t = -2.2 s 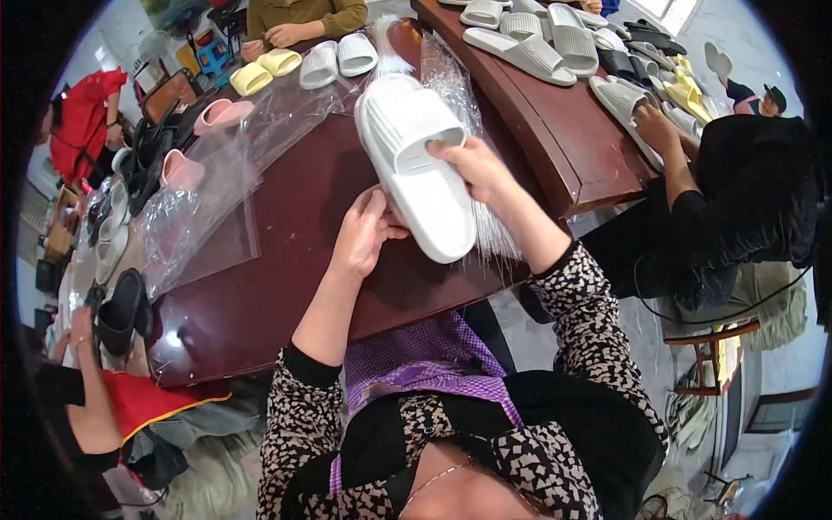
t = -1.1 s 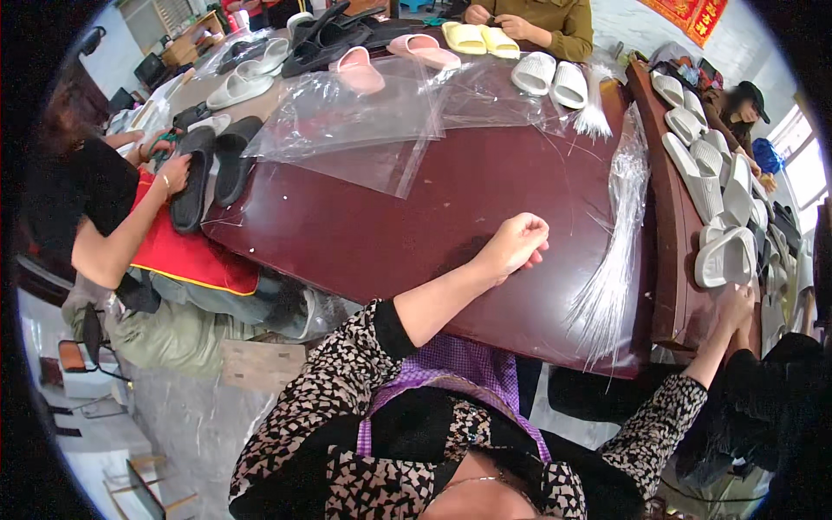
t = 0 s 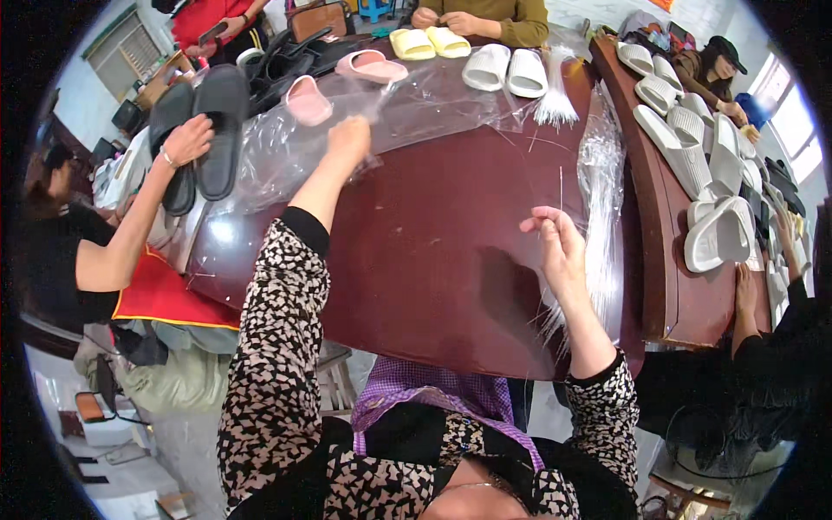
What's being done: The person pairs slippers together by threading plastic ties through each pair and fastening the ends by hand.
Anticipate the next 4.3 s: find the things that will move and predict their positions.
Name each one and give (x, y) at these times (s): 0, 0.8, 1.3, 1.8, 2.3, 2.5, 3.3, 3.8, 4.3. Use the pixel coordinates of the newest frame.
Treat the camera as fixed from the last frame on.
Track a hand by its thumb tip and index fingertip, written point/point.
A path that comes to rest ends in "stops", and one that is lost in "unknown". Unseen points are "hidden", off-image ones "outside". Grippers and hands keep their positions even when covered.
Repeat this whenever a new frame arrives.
clear plastic bags: (345, 130) (402, 91) (383, 74) (326, 29) (221, 107) (231, 112) (243, 134) stops
pair of black slippers: (199, 134) (199, 134) (199, 134) (199, 134) (199, 134) (199, 134) (411, 165) (451, 234) (467, 246)
thin plastic tie: (562, 192) (550, 199) (548, 202) (557, 207) (552, 212) (551, 209) (524, 201) (535, 185) (541, 183)
left hand: (363, 129)/(360, 131) (494, 128)/(480, 107) (452, 59)/(450, 61) (258, 32)/(255, 37) (218, 138)/(215, 137) (215, 144)/(213, 143) (422, 145)/(398, 142) (462, 214)/(441, 201) (513, 288)/(522, 288)
right hand: (545, 221)/(535, 213) (537, 228)/(526, 220) (536, 232)/(525, 224) (542, 233)/(531, 226) (543, 237)/(535, 231) (539, 233)/(531, 227) (533, 222)/(520, 224) (542, 212)/(526, 214) (544, 191)/(522, 185)

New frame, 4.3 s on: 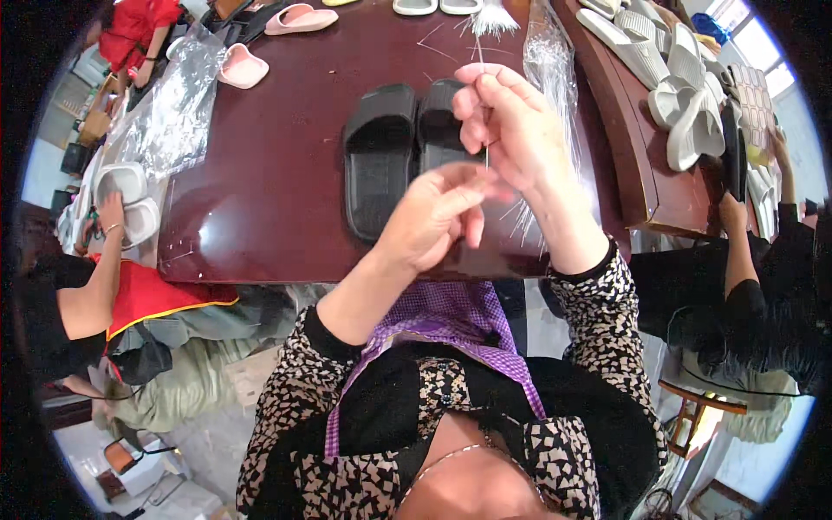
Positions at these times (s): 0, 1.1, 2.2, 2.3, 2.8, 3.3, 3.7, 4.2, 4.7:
pair of black slippers: (410, 156) (410, 156) (410, 156) (410, 156) (453, 192) (454, 211) (441, 238) (455, 235) (459, 226)
thin plastic tie: (482, 71) (472, 135) (490, 84) (483, 58) (402, 105) (445, 73) (417, 113) (442, 96) (445, 101)
left hand: (476, 178)/(486, 179) (442, 218)/(441, 214) (443, 176)/(437, 175) (439, 179)/(432, 177) (446, 187)/(440, 181) (443, 176)/(444, 165) (414, 134)/(418, 113) (435, 115)/(437, 116) (433, 106)/(436, 104)
right hand: (487, 78)/(463, 77) (486, 152)/(483, 143) (484, 84)/(498, 86) (476, 74)/(484, 77) (416, 106)/(413, 106) (450, 77)/(448, 81) (425, 112)/(422, 116) (454, 101)/(451, 102) (458, 115)/(458, 113)

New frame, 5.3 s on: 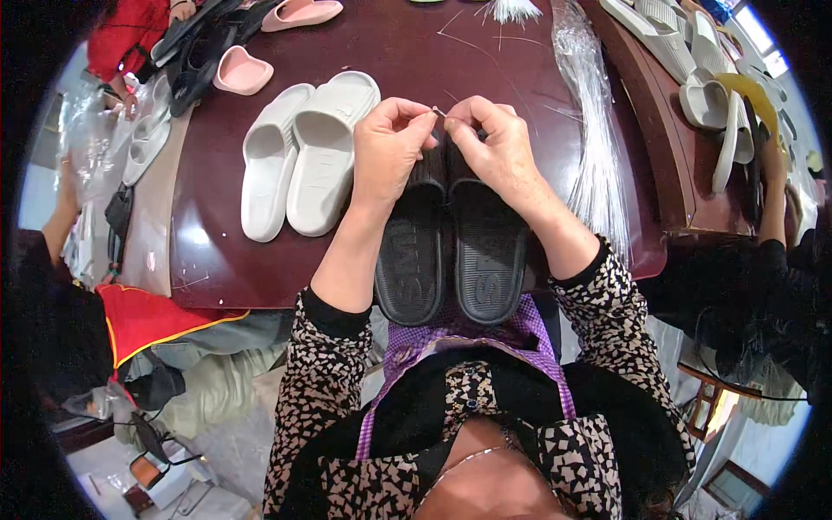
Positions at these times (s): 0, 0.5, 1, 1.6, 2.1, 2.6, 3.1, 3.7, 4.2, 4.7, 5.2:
thin plastic tie: (438, 112) (439, 116) (440, 108) (441, 121) (441, 118) (437, 119) (430, 130) hidden hidden hidden hidden
left hand: (434, 113)/(432, 114) (429, 114)/(434, 112) (427, 114)/(430, 110) (429, 119)/(427, 117) (429, 123)/(429, 122) (424, 122)/(429, 120) (422, 130)/(425, 126) unknown
right hand: (453, 125)/(454, 120) (451, 123)/(450, 119) (452, 116)/(450, 112) (453, 131)/(456, 128) (451, 127)/(459, 130) (453, 121)/(458, 127) (440, 128)/(444, 131) (447, 113)/(447, 104) (447, 124)/(443, 115) (460, 112)/(456, 100) (459, 159)/(442, 139)

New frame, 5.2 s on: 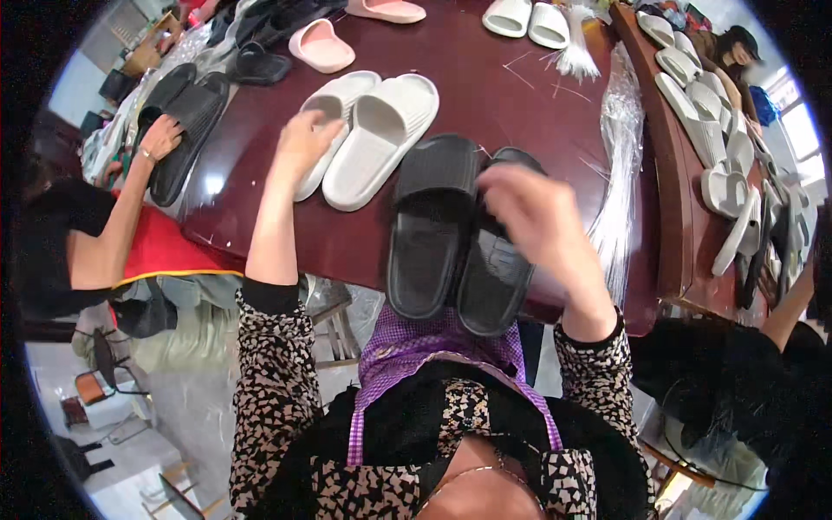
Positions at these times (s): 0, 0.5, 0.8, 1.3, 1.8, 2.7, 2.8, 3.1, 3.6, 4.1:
pair of black slippers: (465, 234) (502, 233) (558, 200) (704, 175) (700, 157) stops
pair of white slippers: (364, 136) (367, 134) (363, 133) (359, 129) (452, 150) (565, 164) (586, 160) (673, 201) (720, 226) (692, 191)
pair of black slippers: (182, 123) (182, 123) (182, 123) (182, 123) (182, 123) (182, 123) (182, 123) (182, 123) (182, 123) (369, 174)
left hand: (338, 119)/(326, 112) (366, 119)/(353, 121) (359, 119)/(347, 120) (356, 116)/(344, 117) (461, 159)/(460, 152) (395, 154)/(398, 143) (401, 155)/(404, 145) (418, 182)/(424, 174) (399, 203)/(406, 195) (361, 162)/(352, 152)
right hand: (509, 184)/(499, 162) (483, 208)/(499, 203) (567, 170)/(576, 173) (699, 175)/(701, 174) (515, 181)/(508, 145) (614, 164)/(613, 141) (632, 161)/(631, 137) (703, 207)/(702, 194) (736, 236)/(739, 216) (677, 199)/(674, 181)

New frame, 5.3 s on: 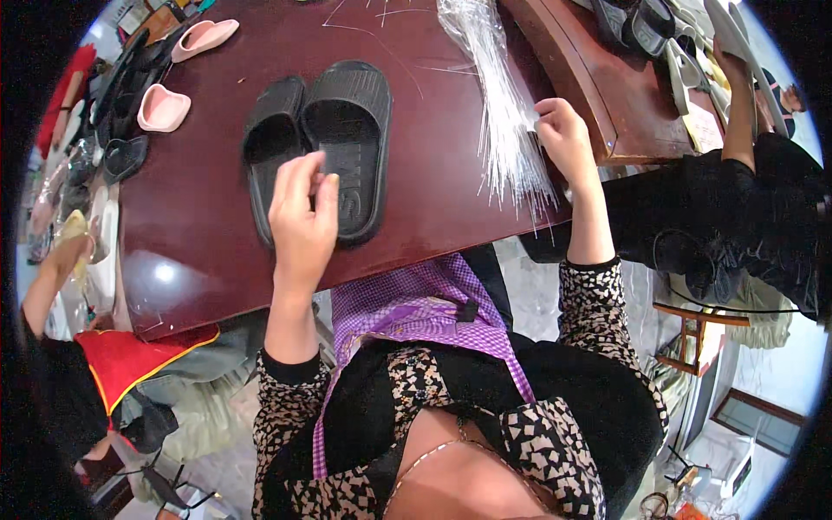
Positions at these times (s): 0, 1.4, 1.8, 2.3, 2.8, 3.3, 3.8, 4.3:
thin plastic tie: hidden (373, 184) (178, 295) (200, 258) (249, 260) (254, 258) (258, 251) (265, 232)
left hand: (331, 179)/(322, 156) (417, 206)/(425, 203) (223, 285)/(223, 277) (229, 281)/(235, 276) (232, 280)/(231, 278) (238, 278)/(235, 273) (241, 265)/(239, 262) (243, 251)/(248, 254)
right hand: (539, 123)/(539, 108) (489, 127)/(479, 99) (490, 122)/(484, 95) (491, 146)/(475, 126) (482, 232)/(465, 220) (474, 232)/(452, 217) (476, 224)/(451, 207) (444, 218)/(426, 200)

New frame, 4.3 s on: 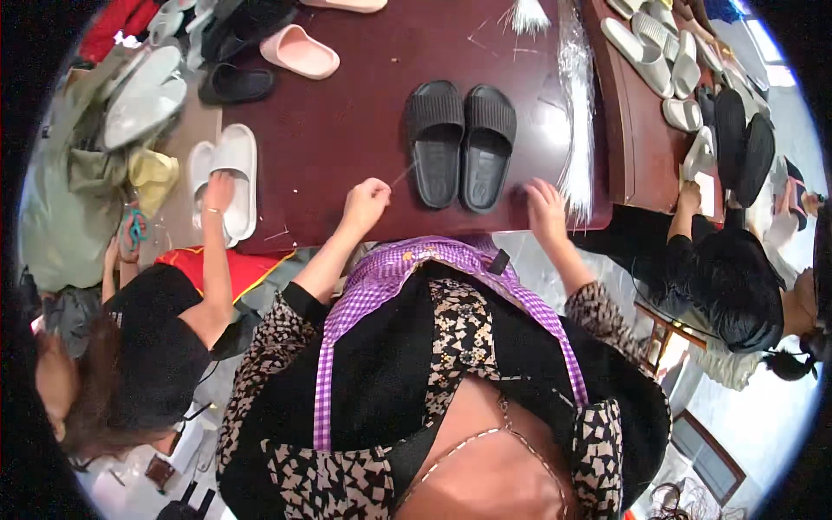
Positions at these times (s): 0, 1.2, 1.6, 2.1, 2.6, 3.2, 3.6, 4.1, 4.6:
thin plastic tie: (402, 177) (456, 153) (469, 177) (461, 156) hidden hidden hidden hidden hidden
left hand: (381, 188)/(382, 190) (460, 202)/(461, 198) (450, 212)/(451, 210) (457, 180)/(452, 180) (474, 172)/(471, 171) (482, 171)/(478, 170) (469, 197)/(463, 196) (442, 160)/(443, 158) (444, 147)/(446, 143)
right hand: (532, 202)/(525, 188) (521, 176)/(513, 171) (490, 167)/(487, 163) (488, 151)/(487, 142) (520, 106)/(524, 106) (504, 102)/(517, 104) (515, 93)/(517, 95) (512, 97)/(515, 100) (459, 80)/(461, 80)

